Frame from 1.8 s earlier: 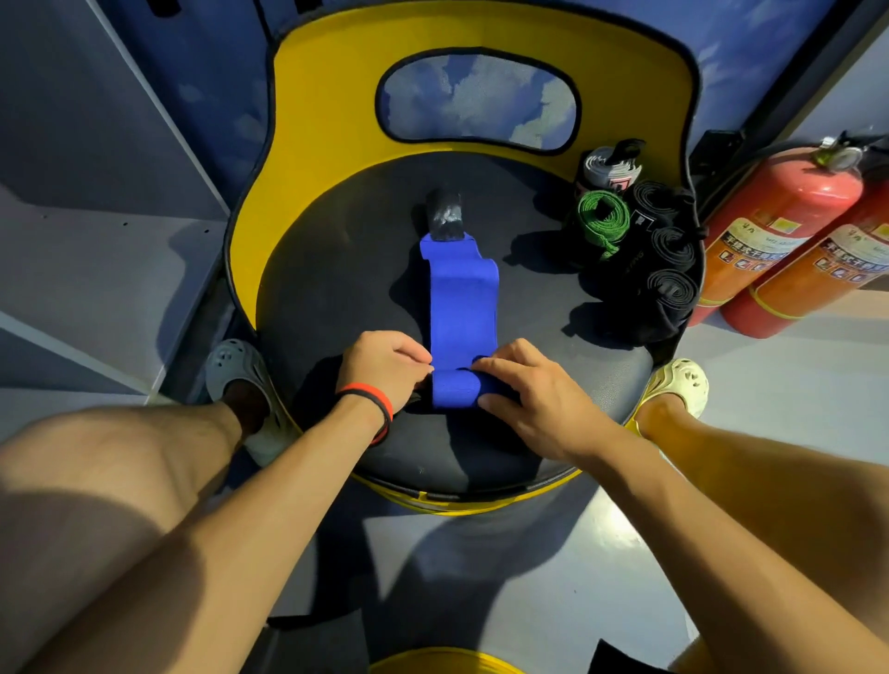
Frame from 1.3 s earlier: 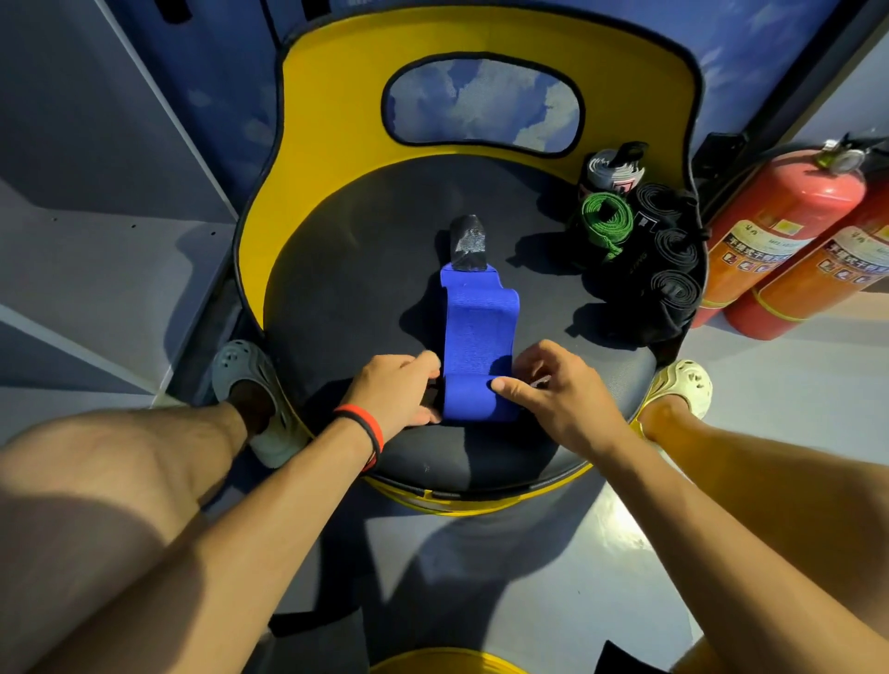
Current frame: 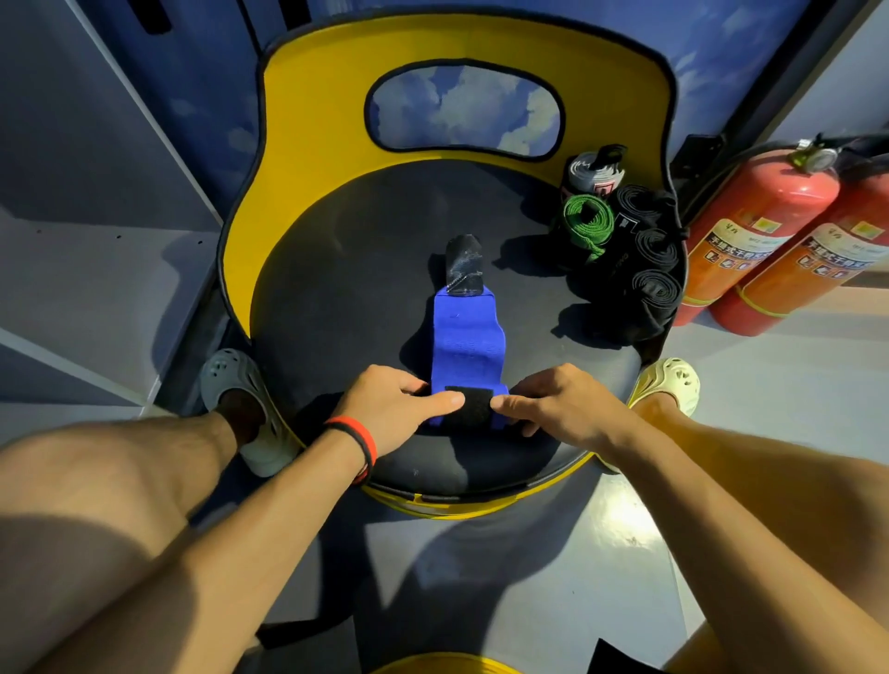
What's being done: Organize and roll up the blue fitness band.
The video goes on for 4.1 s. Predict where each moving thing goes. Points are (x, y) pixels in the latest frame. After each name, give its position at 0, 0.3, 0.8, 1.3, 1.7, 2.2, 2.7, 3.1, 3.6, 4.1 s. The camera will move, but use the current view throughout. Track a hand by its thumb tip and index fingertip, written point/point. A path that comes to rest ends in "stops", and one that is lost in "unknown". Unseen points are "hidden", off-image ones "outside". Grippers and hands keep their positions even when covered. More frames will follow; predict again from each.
blue fitness band: (468, 361) (465, 347) (458, 362) (457, 363) (460, 358) (458, 358) (466, 381) (465, 371) (467, 405) (467, 400)
left hand: (461, 394)/(436, 419) (460, 356)/(417, 399) (433, 325)/(417, 362) (425, 358)/(436, 322) (425, 344)/(433, 345) (450, 388)/(429, 355) (449, 384)/(447, 392) (443, 345)/(434, 357) (461, 398)/(432, 426) (461, 377)/(456, 362)
right hand: (489, 400)/(505, 422) (492, 409)/(482, 373) (493, 437)/(477, 382) (478, 429)/(464, 377) (477, 390)/(476, 351) (476, 364)/(487, 345) (481, 373)/(493, 391) (487, 426)/(480, 361) (485, 433)/(475, 383) (490, 383)/(495, 376)

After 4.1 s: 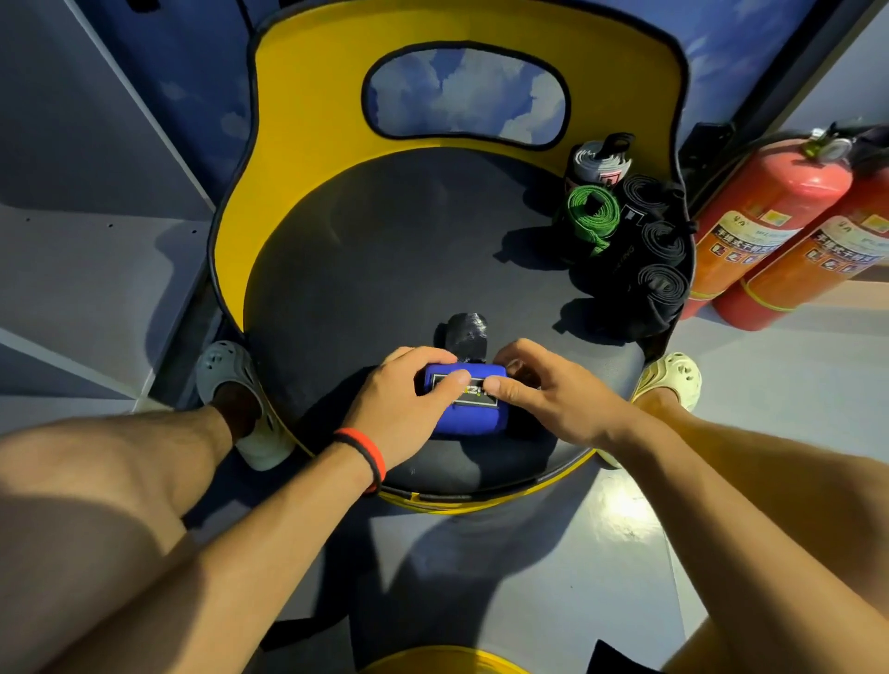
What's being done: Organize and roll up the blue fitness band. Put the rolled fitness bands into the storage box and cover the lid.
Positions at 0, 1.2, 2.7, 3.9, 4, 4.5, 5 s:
blue fitness band: (467, 399) (462, 397) (480, 337) (611, 248) stops
left hand: (460, 375)/(455, 360) (459, 364)/(428, 395) (447, 379)/(453, 306) (594, 285)/(587, 251) (591, 287)/(590, 250) (448, 297)/(446, 274) outside
right hand: (490, 382)/(496, 374) (473, 406)/(481, 381) (456, 370)/(488, 324) (605, 326)/(629, 295) (603, 326)/(627, 298) (510, 313)/(525, 252) outside

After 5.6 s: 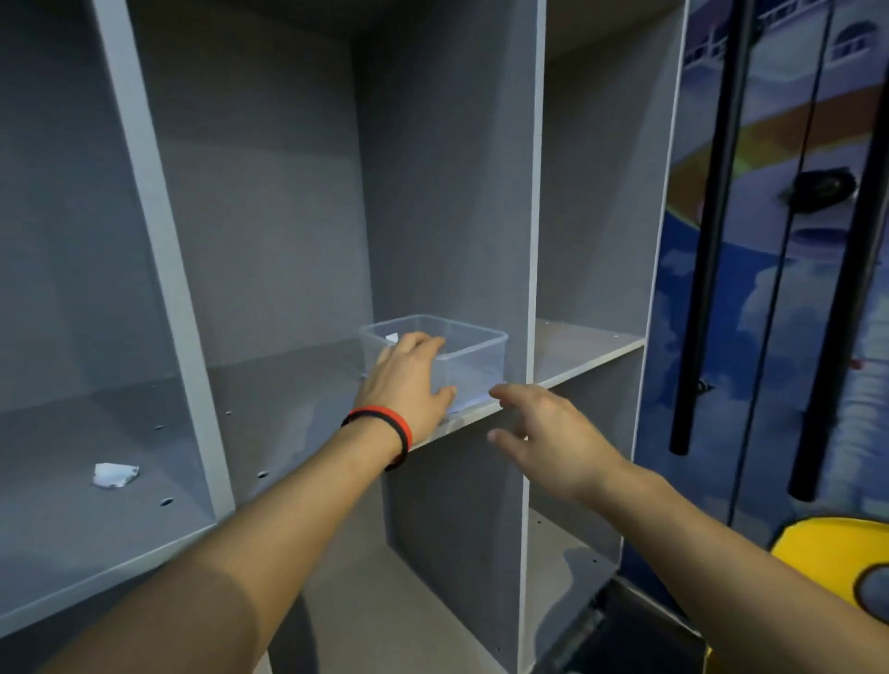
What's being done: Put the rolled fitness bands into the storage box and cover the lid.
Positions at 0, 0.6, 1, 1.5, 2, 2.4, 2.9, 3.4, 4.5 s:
clear plastic storage box: (442, 361) (448, 351) (632, 428) outside outside outside outside outside outside
left hand: (447, 383)/(440, 338) (471, 388)/(465, 382) (672, 522)/(672, 516) outside outside outside outside outside outside
right hand: (490, 426)/(490, 381) (554, 384)/(566, 355) (759, 430)/(748, 429) outside outside outside outside outside outside

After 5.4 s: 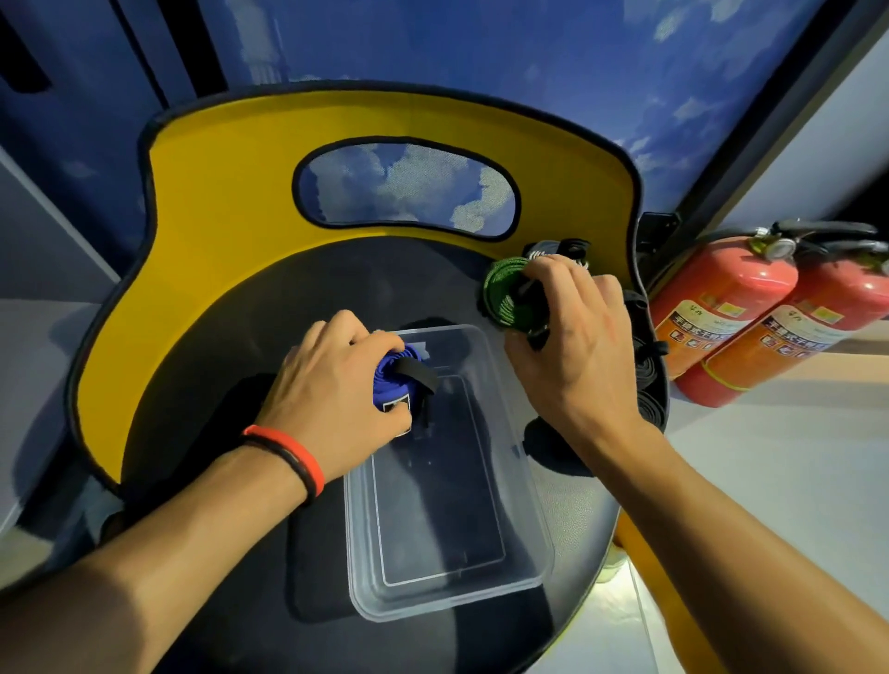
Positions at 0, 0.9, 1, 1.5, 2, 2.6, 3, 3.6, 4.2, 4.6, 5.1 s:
blue fitness band: (399, 382) (391, 379) (393, 376) (387, 392) (387, 385) (391, 399) (388, 401) (367, 385) (351, 365) (353, 363) (360, 348)
green rolled band: (514, 295) (461, 340) (454, 347) (438, 350) (446, 358) (437, 346) stops
black rolled band: (649, 411) (649, 411) (649, 411) (649, 411) (649, 411) (596, 417) (587, 406) (415, 441) (374, 427) stops
left hand: (405, 408)/(401, 353) (412, 400)/(399, 340) (410, 396)/(398, 335) (418, 388)/(410, 323) (405, 397)/(400, 322) (394, 401)/(400, 332) (387, 404)/(401, 331) (376, 409)/(388, 351) (375, 409)/(383, 349) (353, 404)/(380, 351) (363, 405)/(385, 351)
right hand: (511, 328)/(530, 277) (465, 361)/(470, 293) (456, 373)/(457, 299) (451, 379)/(452, 333) (459, 397)/(477, 322) (613, 458)/(607, 383) (592, 435)/(594, 369) (407, 487)/(400, 399) (380, 447)/(381, 402) (465, 368)/(474, 351) (528, 318)/(554, 260)

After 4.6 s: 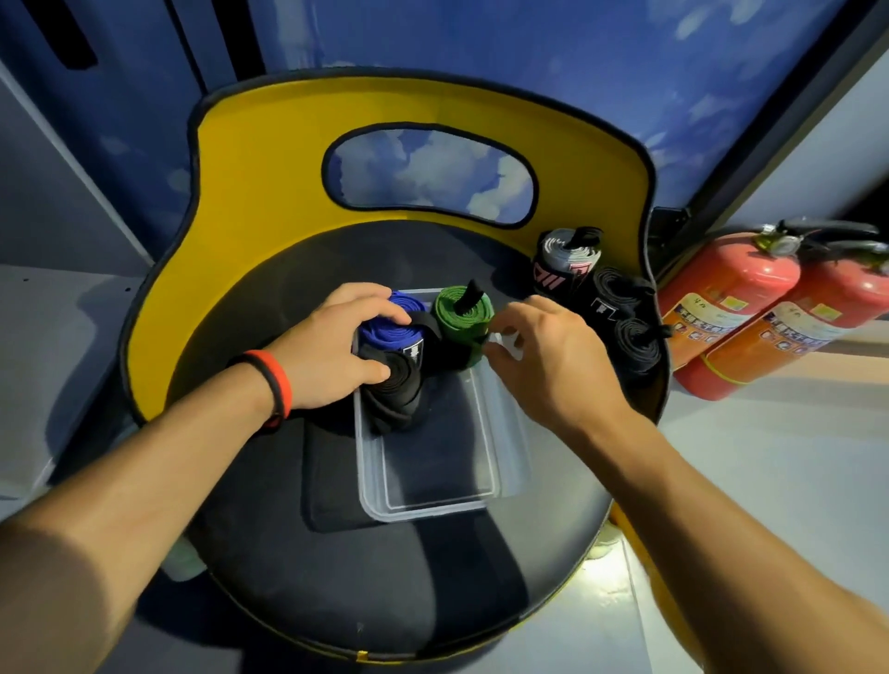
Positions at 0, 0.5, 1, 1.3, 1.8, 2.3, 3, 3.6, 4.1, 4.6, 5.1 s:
grey and white patterned rolled band: (565, 260) (563, 250) (541, 257) (521, 255) (491, 378) (469, 384) (473, 372) (473, 360) stops
black rolled band with yellow lettering: (633, 347) (633, 347) (633, 347) (633, 347) (633, 347) (633, 347) (633, 347) (616, 348) (576, 340) (513, 414) (501, 431)
left hand: (382, 370)/(408, 322) (390, 371)/(413, 323) (390, 370)/(413, 321) (389, 368)/(413, 322) (385, 369)/(418, 323) (393, 367)/(422, 320) (429, 359)/(455, 333) (435, 365)/(463, 355) (431, 363)/(463, 348) (465, 376)/(465, 352) (480, 400)/(455, 355)
right hand: (486, 340)/(495, 326) (544, 300)/(570, 246) (537, 293)/(550, 264) (509, 286)/(539, 248) (478, 410)/(493, 327) (464, 425)/(461, 350) (485, 398)/(481, 329) (628, 380)/(627, 331) (560, 361)/(581, 316) (499, 430)/(512, 383) (484, 450)/(482, 402)

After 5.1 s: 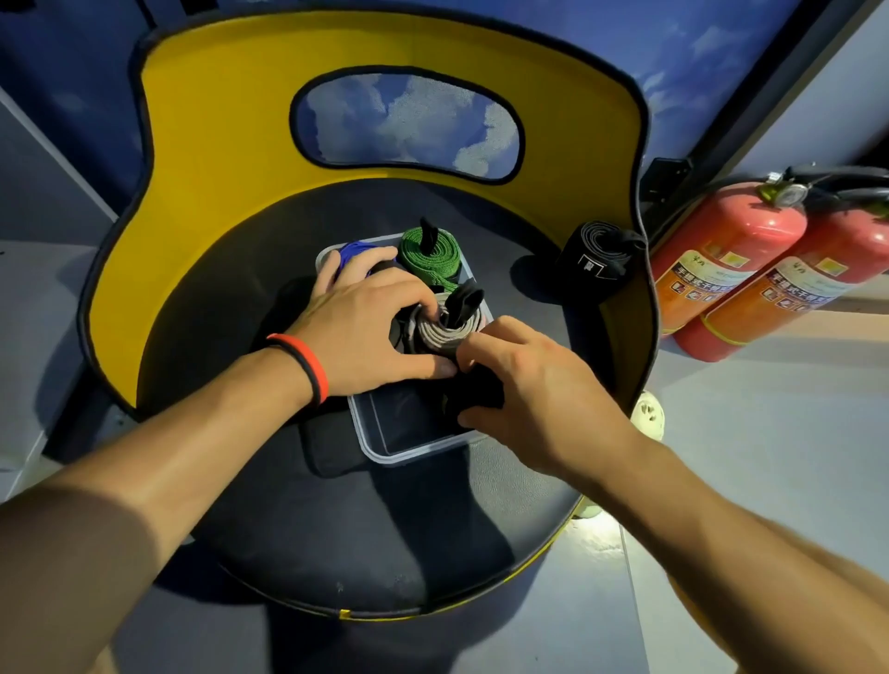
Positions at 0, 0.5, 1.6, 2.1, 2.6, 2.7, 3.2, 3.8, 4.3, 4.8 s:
blue fitness band: (356, 254) (356, 254) (356, 254) (356, 254) (356, 254) (356, 254) (348, 283) (309, 406) (328, 393) (328, 393)
clear plastic storage box: (414, 354) (414, 354) (414, 354) (414, 354) (414, 354) (414, 354) (420, 351) (399, 378) (408, 369) (408, 369)
green rolled band: (429, 257) (429, 257) (429, 257) (429, 257) (429, 257) (429, 257) (400, 256) (302, 334) (301, 336) hidden
black rolled band: (367, 346) (367, 346) (367, 346) (367, 346) (367, 346) (367, 346) (361, 344) (380, 424) (386, 415) hidden
grey and white patterned rolled band: (447, 322) (447, 322) (447, 322) (447, 322) (447, 322) (447, 322) (436, 320) (392, 346) (393, 342) hidden
black rolled band with yellow lettering: (475, 395) (473, 391) hidden hidden hidden hidden (492, 374) (476, 335) hidden hidden
black rolled band with white label: (599, 257) (602, 248) (411, 321) (384, 366) (380, 399) (378, 406) (381, 420) (439, 438) hidden hidden
left hand: (452, 364)/(429, 318) (450, 365)/(426, 320) (383, 324)/(381, 285) (379, 327)/(391, 247) (387, 328)/(391, 234) (389, 316)/(387, 228) (379, 299)/(365, 257) (353, 473)/(301, 357) (330, 408)/(300, 339) outside
right hand: (458, 414)/(455, 366) (543, 305)/(577, 256) (438, 324)/(477, 290) (368, 391)/(400, 344) (361, 424)/(394, 385) (378, 409)/(397, 372) (376, 473)/(387, 387) (443, 480)/(435, 422) (366, 434)/(370, 366) outside

